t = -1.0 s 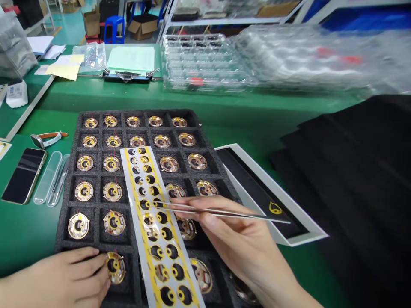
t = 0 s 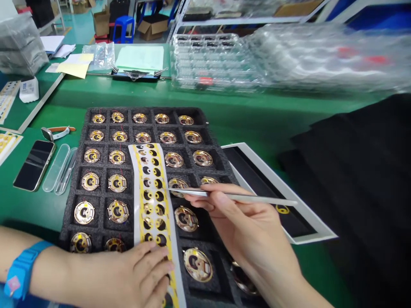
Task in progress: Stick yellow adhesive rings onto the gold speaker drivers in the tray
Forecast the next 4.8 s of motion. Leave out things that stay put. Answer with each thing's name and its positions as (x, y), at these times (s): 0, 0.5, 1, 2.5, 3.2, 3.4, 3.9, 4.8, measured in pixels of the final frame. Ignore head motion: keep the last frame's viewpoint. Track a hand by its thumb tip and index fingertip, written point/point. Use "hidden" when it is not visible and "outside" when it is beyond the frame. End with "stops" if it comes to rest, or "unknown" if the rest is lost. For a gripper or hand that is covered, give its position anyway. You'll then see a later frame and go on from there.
metal tweezers: (231, 197) (233, 199) (264, 278) (192, 270) (178, 215) (177, 212) (175, 218) (219, 248)
sheet of yellow adhesive rings: (154, 221) (120, 215) (120, 208) (120, 223) (122, 216) (122, 215) stops
yellow adhesive ring: hidden hidden hidden hidden (123, 205) (124, 205) (123, 205) (146, 239)
left hand: (152, 303)/(168, 279) (108, 278)/(129, 265) (99, 246)/(124, 237) (109, 256)/(119, 199) (113, 260)/(126, 211) (113, 258)/(127, 212) (112, 257)/(127, 214) (110, 255)/(125, 203)
right hand: (207, 190)/(203, 189) (206, 192)/(201, 189) (203, 252)/(196, 248) (167, 265)/(158, 257) (142, 209)/(134, 207) (141, 206)/(135, 206) (142, 209)/(132, 210) unknown

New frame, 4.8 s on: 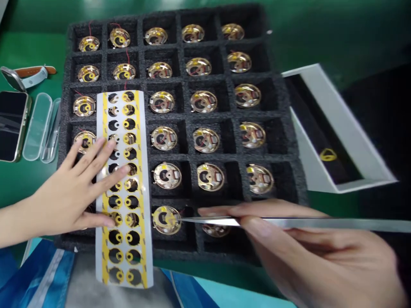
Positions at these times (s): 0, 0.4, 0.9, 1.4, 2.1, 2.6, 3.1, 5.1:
metal tweezers: (269, 211) (298, 226) (298, 226) (297, 224) (301, 238) (320, 243) (341, 248) (303, 230)
yellow adhesive ring: (157, 204) (172, 221) (174, 221) (175, 220) (170, 219) (166, 220) stops
left hand: (115, 224)/(129, 167) (143, 280)/(147, 242) (147, 273)/(151, 250) (154, 269)/(161, 239) (154, 281)/(167, 236) (148, 284)/(168, 233) (159, 295)/(171, 235) (151, 223)/(165, 190)

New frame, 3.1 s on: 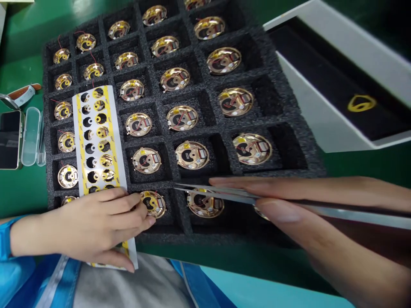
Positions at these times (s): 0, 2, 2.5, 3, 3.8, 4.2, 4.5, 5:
metal tweezers: (295, 206) (249, 192) (249, 183) (209, 172) (158, 157) (170, 150) (246, 125) (247, 117)
sheet of yellow adhesive rings: (101, 171) (101, 171) (101, 171) (101, 171) (110, 171) (109, 175) (94, 167) (94, 167)
yellow adhesive ring: hidden hidden hidden hidden (108, 168) (115, 184) (149, 164) (148, 163)
left hand: (141, 274)/(155, 219) (131, 209)/(146, 176) (132, 210)/(146, 177) (90, 185)/(106, 159) (92, 211)/(111, 179) (91, 209)/(109, 179) (91, 205)/(106, 163) (132, 205)/(135, 185)
right hand: (238, 189)/(220, 180) (196, 183)/(173, 176) (194, 171)/(178, 168) unknown

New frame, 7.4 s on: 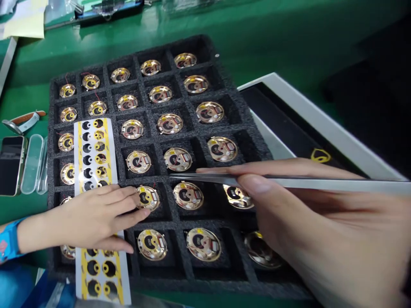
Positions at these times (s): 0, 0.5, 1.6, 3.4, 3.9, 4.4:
metal tweezers: (266, 175) (281, 166) (238, 182) hidden hidden hidden
left hand: (137, 253)/(147, 209) (134, 258)/(147, 212) (54, 152)/(64, 122) (37, 169)/(37, 174) (48, 192)/(52, 192) (100, 196)/(107, 186)

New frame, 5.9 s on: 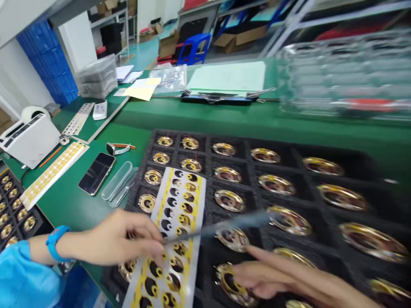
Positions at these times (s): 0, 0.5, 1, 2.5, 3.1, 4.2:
metal tweezers: (209, 229) (122, 191) (127, 189) hidden hidden (87, 180)
left hand: (164, 247)/(156, 251) (109, 207)/(106, 213) (117, 185)/(114, 180) (115, 186)/(117, 181) (111, 183)/(117, 182) (87, 182)/(88, 194)

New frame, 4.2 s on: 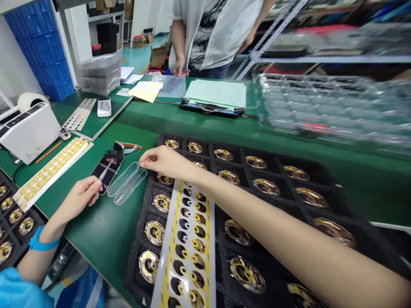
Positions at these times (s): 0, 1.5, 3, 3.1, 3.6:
metal tweezers: (101, 178) outside outside outside outside
clear plastic tweezer case: (127, 183) hidden hidden (135, 175) (137, 181)
right hand: (139, 165)/(142, 168) (376, 240)/(362, 230) outside/(377, 242) outside/(389, 258) (403, 272)/(402, 269)

